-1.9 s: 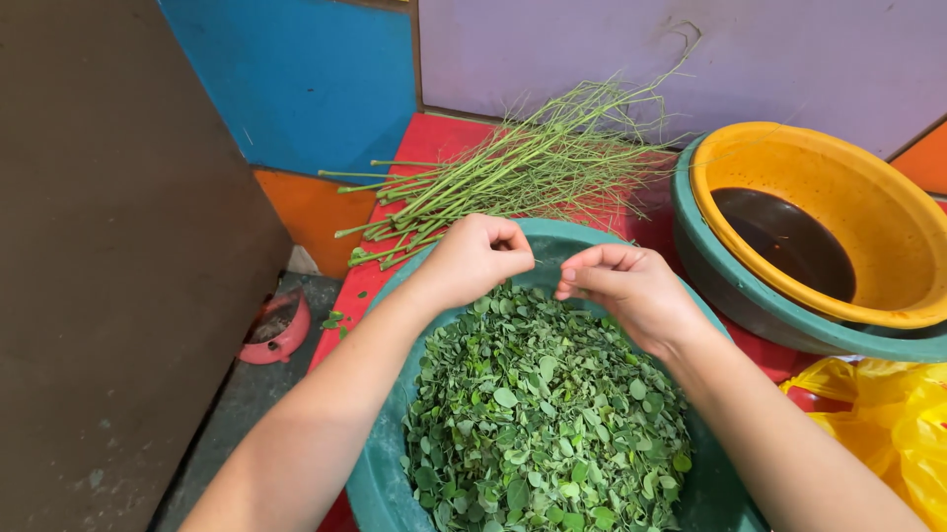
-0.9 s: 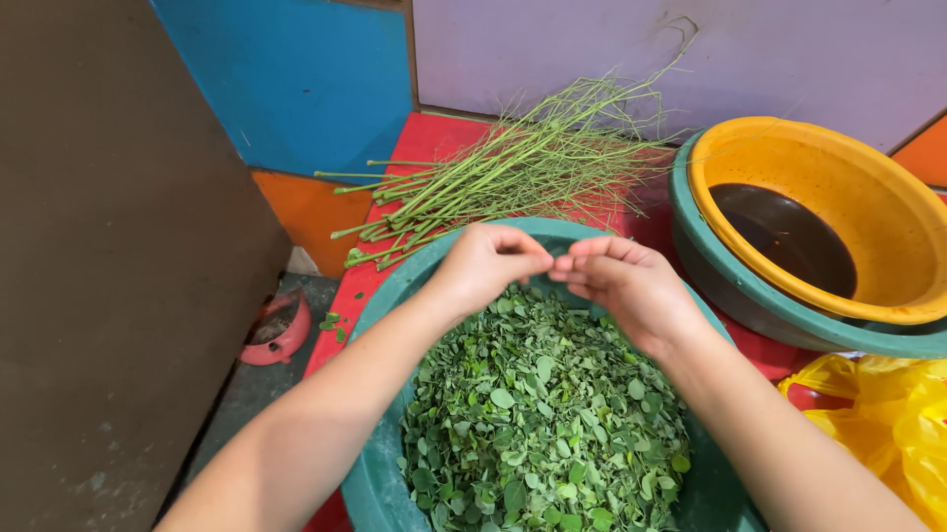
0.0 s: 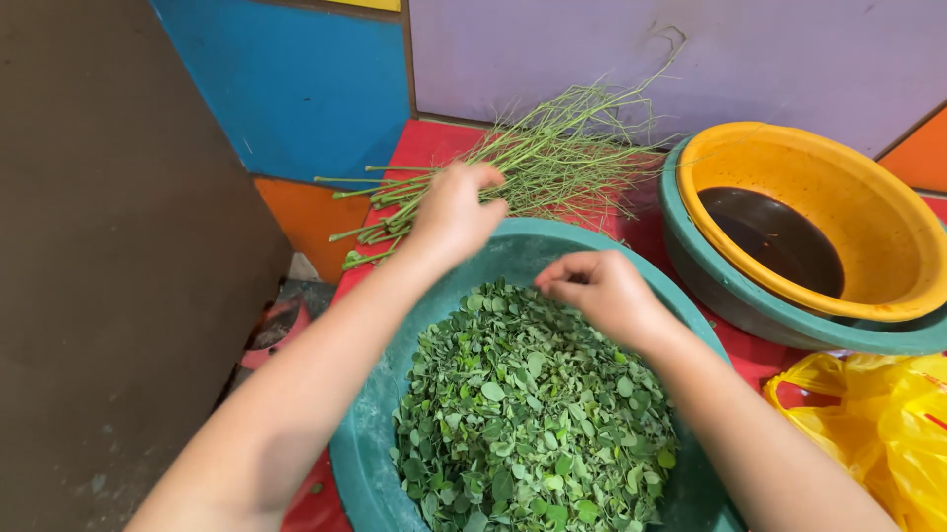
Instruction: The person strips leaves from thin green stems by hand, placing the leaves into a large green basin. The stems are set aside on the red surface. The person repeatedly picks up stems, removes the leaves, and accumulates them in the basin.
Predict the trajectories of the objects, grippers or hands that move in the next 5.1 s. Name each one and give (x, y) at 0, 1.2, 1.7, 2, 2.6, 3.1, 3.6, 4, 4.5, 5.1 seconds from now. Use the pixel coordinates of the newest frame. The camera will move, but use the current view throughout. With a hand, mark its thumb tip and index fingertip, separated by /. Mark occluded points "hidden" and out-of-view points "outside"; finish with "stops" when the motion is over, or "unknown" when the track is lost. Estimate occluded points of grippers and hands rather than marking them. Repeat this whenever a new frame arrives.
thin green sprig: hidden (536, 287) (541, 280) (536, 275) (542, 278) (539, 267) (547, 263) (549, 272) (546, 268) (539, 278)
left hand: (498, 201)/(494, 180) (529, 290)/(539, 293) (530, 292)/(537, 294) (534, 287)/(533, 294) (536, 281)/(529, 279) (531, 264)/(537, 268) (515, 249)/(520, 249) (537, 278)/(538, 277) (521, 270)/(519, 271) (530, 283)/(527, 281)
right hand: (551, 293)/(542, 286) (553, 290)/(535, 269) (569, 277)/(561, 264) (558, 282)/(547, 267) (544, 285)/(549, 242) (547, 273)/(531, 261) (566, 265)/(563, 264) (566, 270)/(560, 267) (583, 267)/(576, 264) (547, 285)/(545, 285)

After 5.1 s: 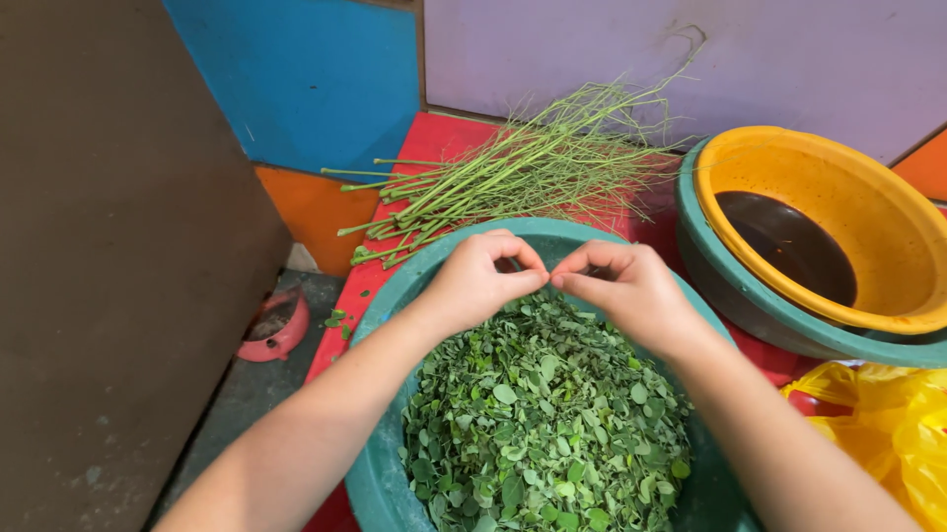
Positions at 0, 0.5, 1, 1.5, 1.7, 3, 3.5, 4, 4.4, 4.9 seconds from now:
heap of small green leaves: (545, 411) (545, 411) (545, 411) (545, 411) (545, 411) (545, 411) (545, 411) (546, 417) (525, 423) (522, 415)
thin green sprig: (550, 276) (561, 225) hidden hidden hidden hidden hidden hidden hidden hidden
thin green sprig: hidden hidden hidden (553, 312) (554, 309) (577, 287) hidden hidden hidden hidden
left hand: (541, 281)/(537, 279) (532, 244)/(526, 248) (528, 351)/(527, 350) (544, 324)/(544, 316) (542, 317)/(540, 312) (531, 319)/(532, 314) (528, 297)/(535, 290) (515, 266)/(516, 261) (513, 259)/(514, 256) (500, 217)/(499, 225)
right hand: (559, 284)/(556, 283) (580, 222)/(567, 221) (568, 275)/(567, 257) (565, 309)/(551, 302) (568, 321)/(557, 314) (597, 293)/(591, 292) (610, 146)/(624, 128) (542, 428)/(507, 331) (545, 437)/(495, 358) (562, 347)/(530, 276)

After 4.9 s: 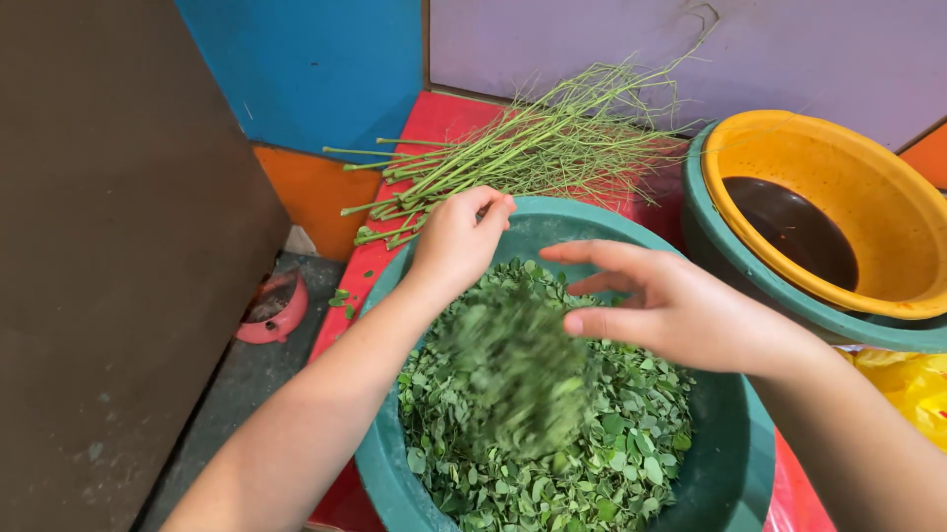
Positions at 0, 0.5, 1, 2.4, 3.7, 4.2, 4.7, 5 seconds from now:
heap of small green leaves: (536, 396) (541, 399) (540, 397) (546, 397) (542, 404) (546, 405) (547, 412) (568, 386)
left hand: (510, 200)/(508, 209) (514, 215)/(515, 222) (519, 220)/(513, 228) (520, 227)/(513, 232) (531, 259)/(522, 256) (547, 310)/(520, 267) (578, 354)/(567, 335) (540, 303)/(548, 298)
right hand: (575, 330)/(542, 258) (552, 405)/(506, 333) (521, 450)/(474, 362) (602, 309)/(581, 287) (580, 447)/(545, 399) (611, 343)/(607, 282) (570, 415)/(565, 321) (621, 333)/(600, 259)

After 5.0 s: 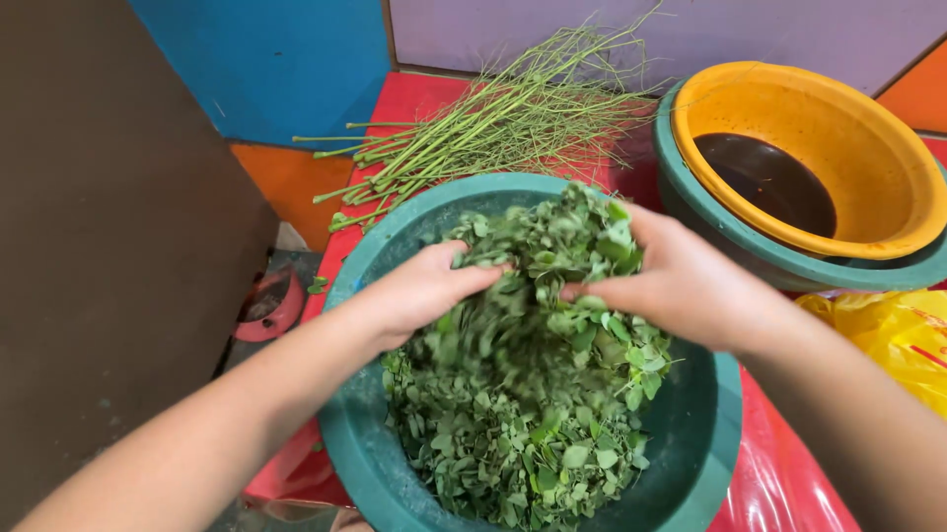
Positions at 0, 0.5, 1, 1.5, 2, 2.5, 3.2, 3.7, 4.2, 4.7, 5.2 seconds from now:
heap of small green leaves: (533, 352) (517, 382) (520, 375) (534, 358) (514, 374) stops
left hand: (502, 273)/(513, 267) (469, 294)/(445, 256) (544, 438)/(511, 348) (497, 312)/(487, 268) (479, 301)/(478, 247) (468, 332)/(460, 316) (486, 288)/(485, 278) (508, 268)/(501, 265) (520, 294)/(511, 291) (513, 275)/(512, 244) (507, 269)/(504, 267)
right hand: (573, 293)/(553, 222) (581, 356)/(575, 285) (522, 476)/(513, 375) (599, 286)/(585, 262) (581, 297)/(574, 256) (609, 352)/(587, 329) (581, 311)/(562, 294) (547, 281)/(535, 282) (531, 283)/(522, 278) (532, 284)/(526, 284) (536, 283)/(527, 276)

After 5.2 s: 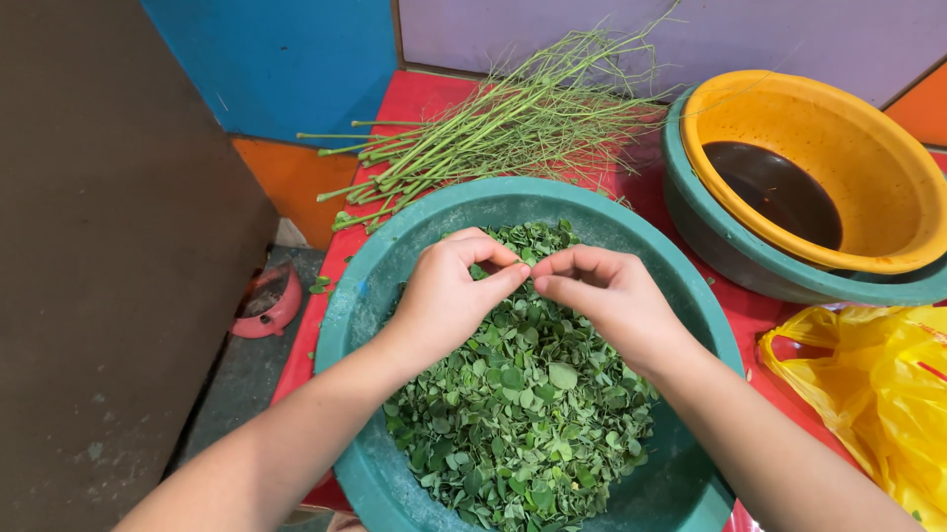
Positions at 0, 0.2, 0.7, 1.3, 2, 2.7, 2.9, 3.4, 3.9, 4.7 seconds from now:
thin green sprig: (530, 269) (530, 273) (561, 283) hidden hidden hidden hidden hidden hidden hidden
green sprig with a round leaf: hidden hidden hidden hidden (547, 261) (527, 260) (526, 253) (521, 264) (495, 240) (518, 261)
left hand: (519, 273)/(515, 271) (521, 276)/(515, 274) (505, 282)/(503, 278) (510, 320)/(510, 319) (517, 293)/(519, 295) (516, 256)/(520, 254) (512, 256)/(517, 255) (514, 259)/(512, 257) (492, 234)/(487, 236) (508, 256)/(511, 254)
right hand: (547, 288)/(537, 280) (544, 287)/(536, 287) (567, 277)/(561, 274) (545, 257)/(535, 244) (550, 271)/(544, 274) (534, 278)/(516, 251) (532, 270)/(517, 256) (532, 278)/(522, 273) (560, 261)/(550, 254) (532, 279)/(527, 280)

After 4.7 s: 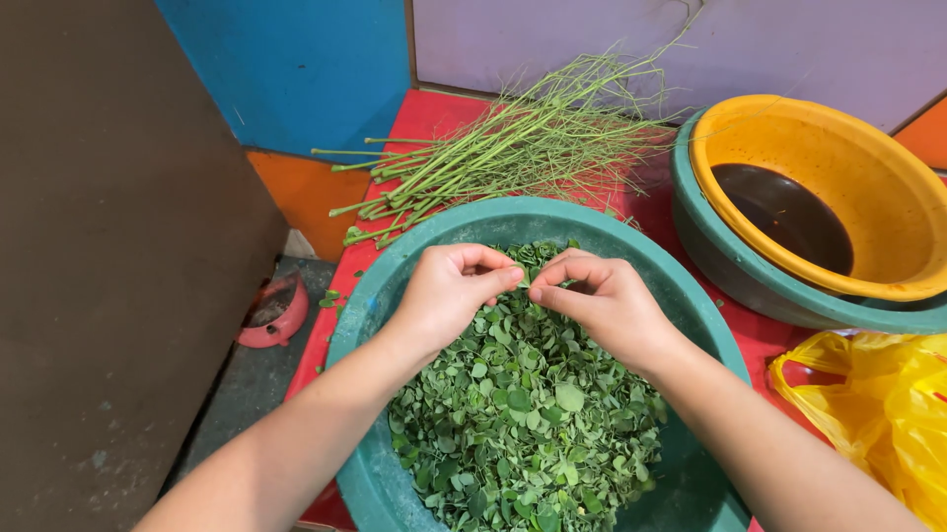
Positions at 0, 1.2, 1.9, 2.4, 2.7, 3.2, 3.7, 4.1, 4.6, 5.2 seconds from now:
thin green sprig: hidden (518, 301) (526, 279) (522, 291) (523, 284) (520, 286) (534, 291) (530, 297) hidden hidden
left hand: (516, 275)/(518, 272) (509, 306)/(503, 298) (511, 289)/(515, 289) (523, 300)/(518, 301) (511, 287)/(516, 302) (500, 288)/(499, 306) (508, 298)/(509, 296) (522, 296)/(521, 298) (502, 278)/(502, 279) (502, 270)/(500, 271)
right hand: (539, 298)/(534, 299) (529, 304)/(525, 294) (547, 287)/(543, 283) (529, 290)/(512, 274) (536, 282)/(523, 284) (544, 284)/(538, 284) (556, 279)/(549, 280) (543, 291)/(535, 292) (554, 291)/(549, 279) (526, 325)/(520, 312)

